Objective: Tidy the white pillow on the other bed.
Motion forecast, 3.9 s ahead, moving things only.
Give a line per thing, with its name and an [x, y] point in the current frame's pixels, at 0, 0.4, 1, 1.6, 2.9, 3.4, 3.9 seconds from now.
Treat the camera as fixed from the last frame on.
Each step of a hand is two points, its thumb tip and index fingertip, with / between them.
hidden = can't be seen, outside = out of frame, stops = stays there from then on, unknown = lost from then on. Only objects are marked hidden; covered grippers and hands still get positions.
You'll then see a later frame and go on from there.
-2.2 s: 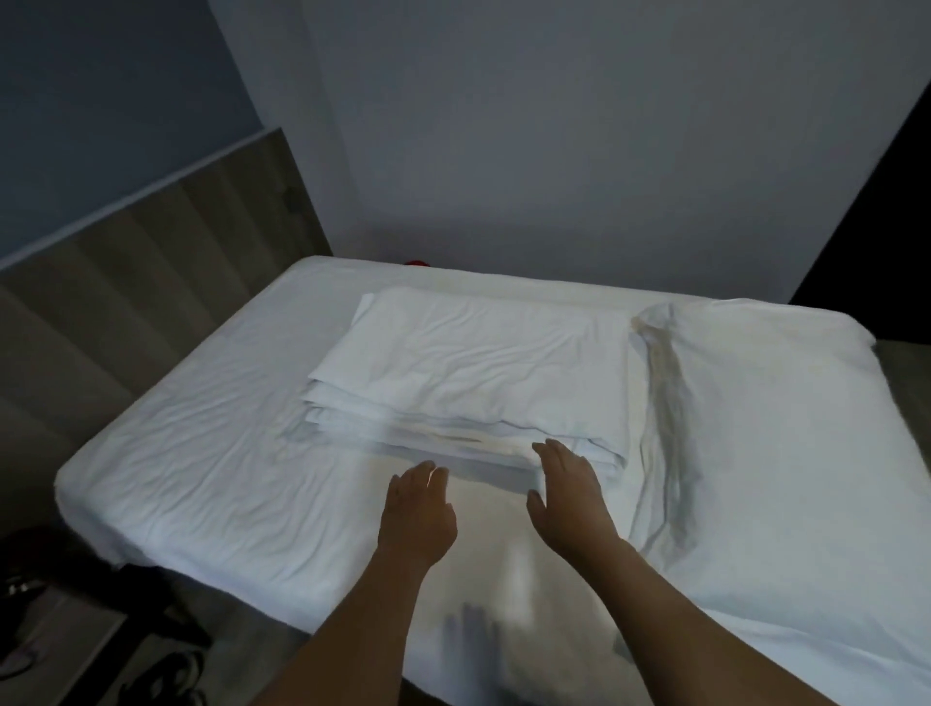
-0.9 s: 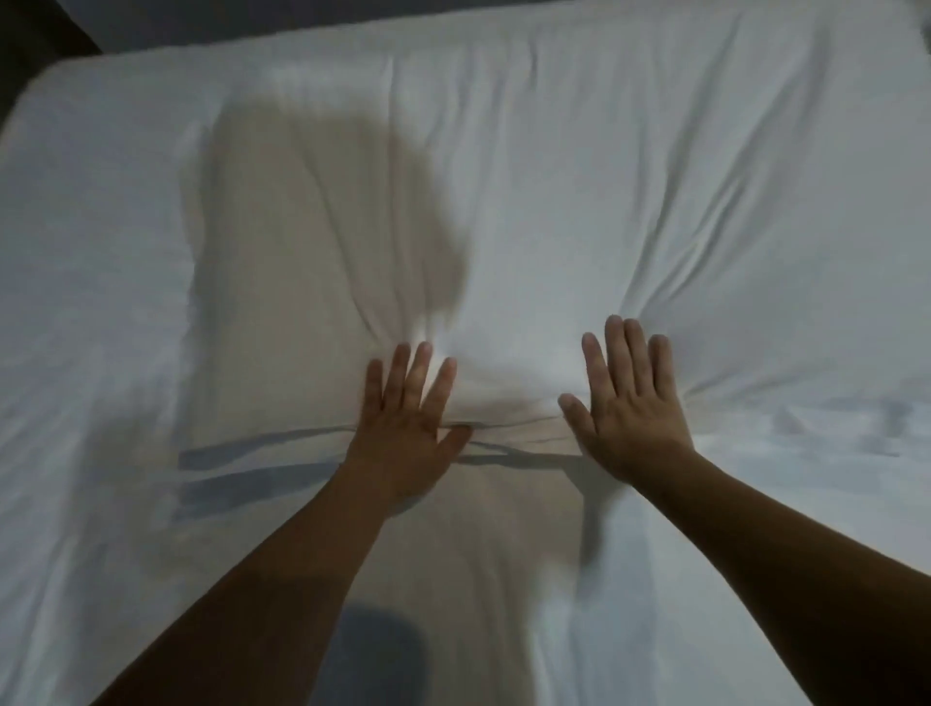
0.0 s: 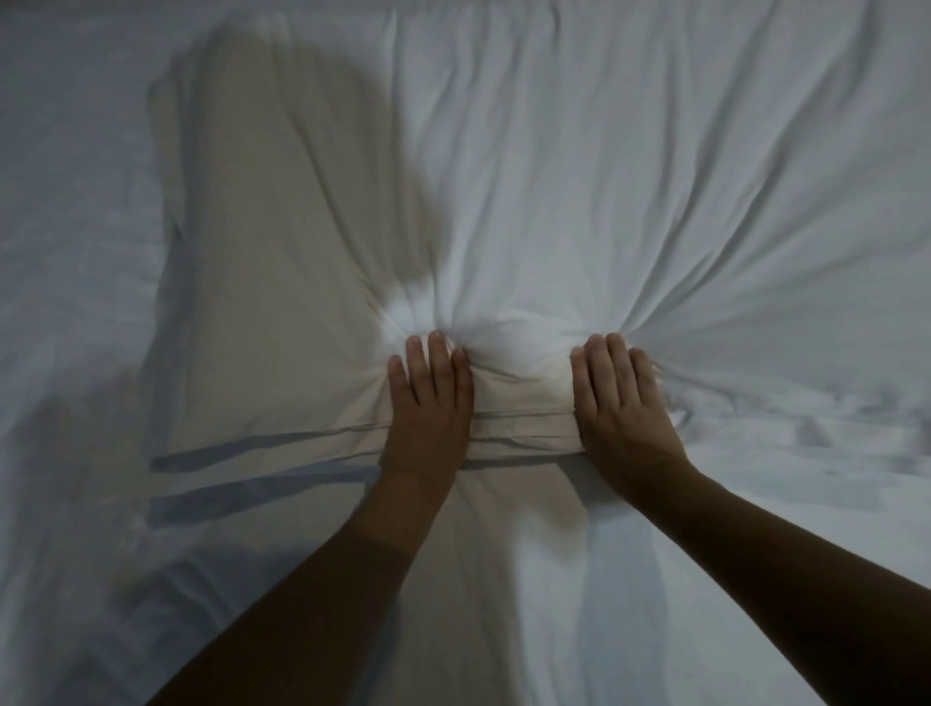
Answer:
folded white quilt: [531, 247] [534, 256] [534, 268] [515, 264] hidden outside outside
left hand: [448, 385]/[448, 346] [455, 390]/[452, 355] [463, 413]/[458, 361] [459, 393]/[465, 357] unknown
right hand: [601, 386]/[596, 349] [586, 392]/[586, 362] [585, 428]/[591, 370] [577, 401]/[579, 368] unknown

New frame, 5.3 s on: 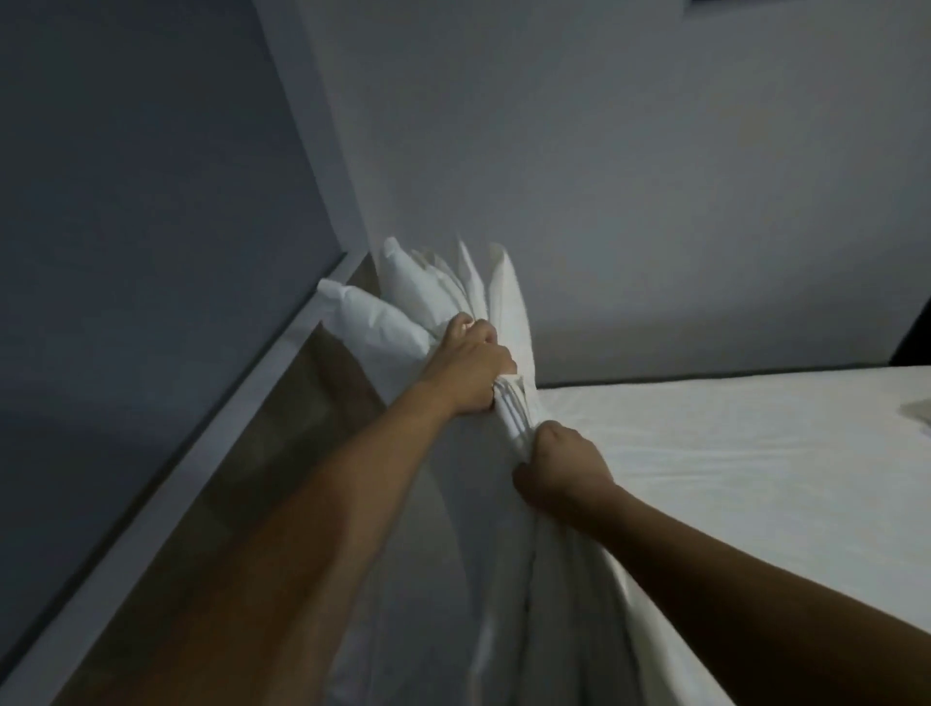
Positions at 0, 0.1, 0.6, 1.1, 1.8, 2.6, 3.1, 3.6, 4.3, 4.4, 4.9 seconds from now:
folded white quilt: [516, 466] [481, 460] [402, 524] [408, 522] [390, 527] [380, 506] [432, 524] [425, 532] [444, 557] [444, 557] [433, 535]
left hand: [492, 385]/[504, 381] [460, 391]/[472, 387] [418, 532]/[362, 551] [415, 598]/[407, 589] [381, 637]/[354, 626] [311, 551]/[290, 555] [374, 558]/[354, 542] [371, 555]/[357, 542] [351, 570]/[343, 567] [355, 564]/[335, 577] [317, 578]/[314, 582]
right hand: [519, 465]/[534, 446] [472, 472]/[489, 457] [381, 488]/[388, 487] [383, 483]/[420, 462] [386, 459]/[393, 456] [355, 428]/[360, 426] [407, 496]/[404, 473] [408, 496]/[404, 472] [458, 558]/[466, 527] [453, 559]/[460, 528] [406, 585]/[408, 551]

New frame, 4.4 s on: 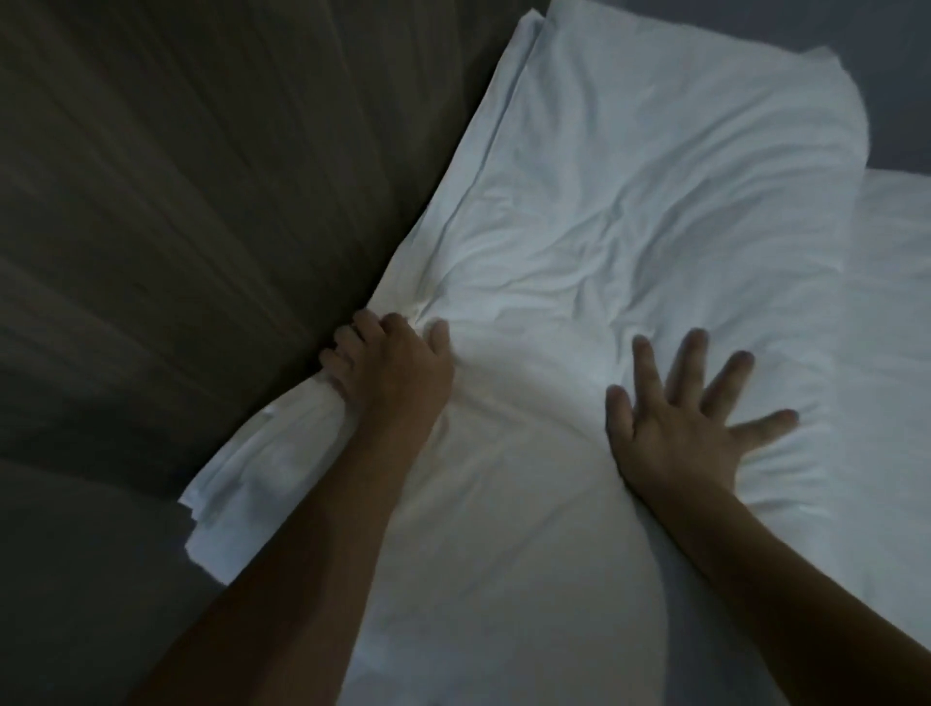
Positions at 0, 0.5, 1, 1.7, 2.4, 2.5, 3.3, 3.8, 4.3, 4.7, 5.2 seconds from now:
folded white quilt: [582, 378] [579, 336] [568, 382] [603, 397] stops
left hand: [431, 328]/[394, 338] [363, 327]/[358, 332] [343, 457]/[335, 402] [457, 436]/[425, 378] outside outside unknown
right hand: [619, 389]/[649, 340] [516, 399]/[534, 342] [553, 471]/[583, 415] [614, 581]/[649, 513] outside outside unknown

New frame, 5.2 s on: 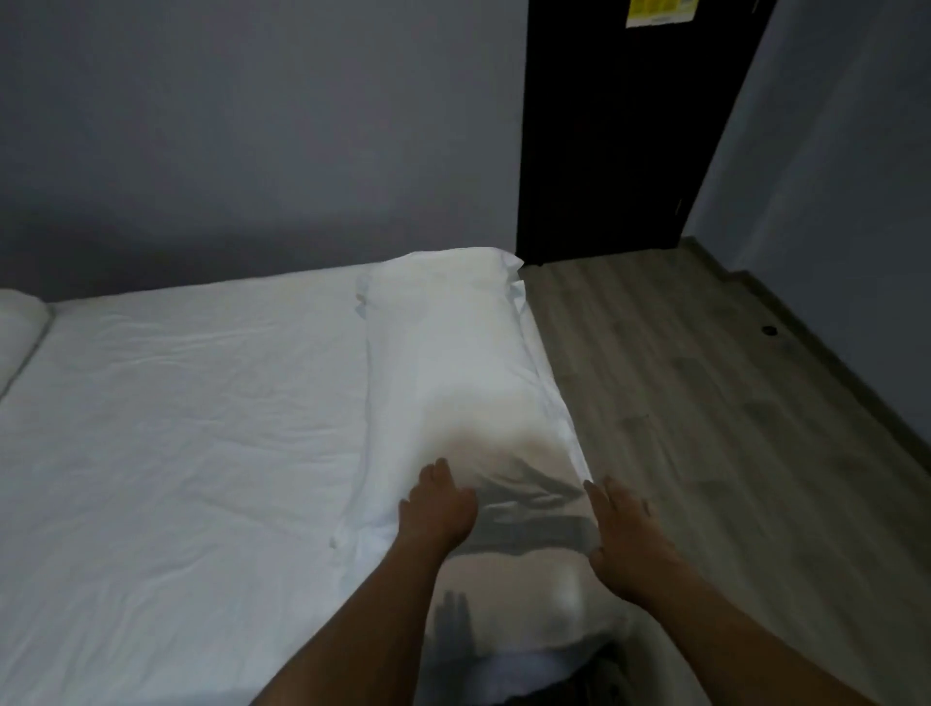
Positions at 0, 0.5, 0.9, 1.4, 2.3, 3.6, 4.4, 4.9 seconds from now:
plump white pillow: [458, 386] [458, 386] [454, 369] [451, 369] [441, 343] outside outside outside
left hand: [464, 487]/[439, 456] [410, 471]/[386, 470] [452, 511]/[415, 465] [420, 493]/[408, 436] [401, 437]/[401, 391] outside outside outside
right hand: [591, 538]/[590, 474] [526, 470]/[545, 430] [517, 442]/[548, 447] [526, 402]/[529, 419] [486, 401]/[474, 379] outside outside outside

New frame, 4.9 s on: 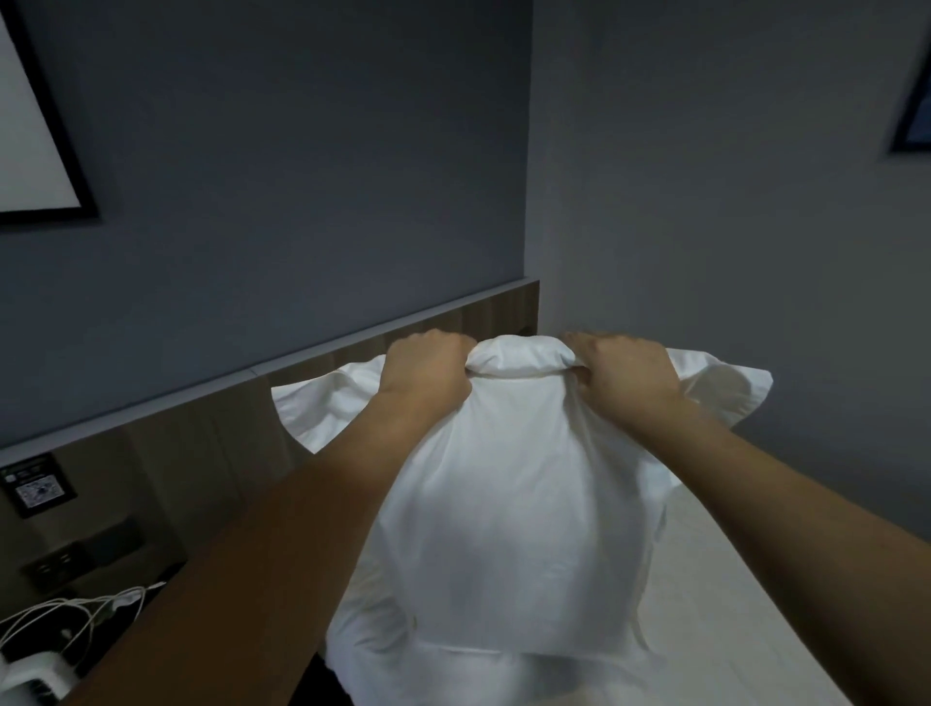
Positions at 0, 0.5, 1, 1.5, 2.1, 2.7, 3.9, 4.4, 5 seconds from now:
plump white pillow: [516, 502] [481, 454] [466, 423] [461, 334] [478, 299] [466, 380] [482, 397] [470, 407] [467, 410]
left hand: [458, 366]/[472, 358] [440, 331]/[440, 329] [415, 304]/[421, 309] [408, 226]/[413, 230] [415, 241]/[428, 230] [432, 353]/[440, 348] [416, 432]/[417, 438] [377, 454]/[384, 448] [376, 431]/[367, 427]
right hand: [575, 361]/[560, 340] [509, 326]/[502, 313] [481, 300]/[477, 294] [463, 221]/[460, 219] [461, 248]/[460, 237] [457, 356]/[471, 334] [464, 442]/[466, 440] [429, 451]/[464, 452] [450, 468]/[470, 471]

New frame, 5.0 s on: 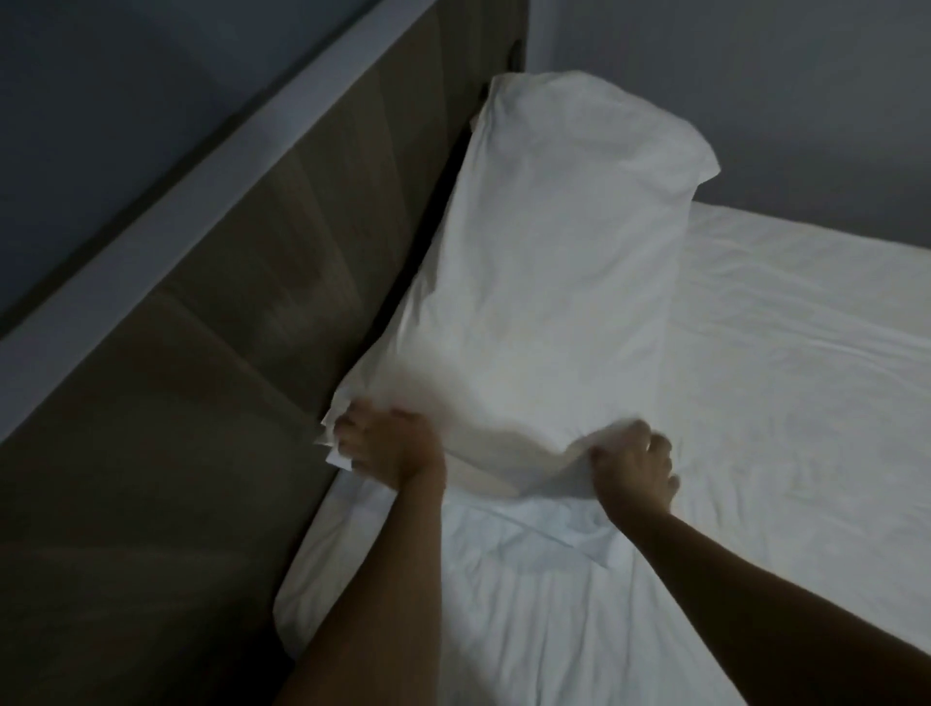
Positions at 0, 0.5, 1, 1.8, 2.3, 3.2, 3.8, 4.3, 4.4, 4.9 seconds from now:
left hand: [393, 416]/[359, 409] [422, 391]/[404, 367] [608, 444]/[585, 405] outside unknown
right hand: [599, 447]/[631, 431] [550, 436]/[567, 390] [759, 501]/[781, 432] unknown

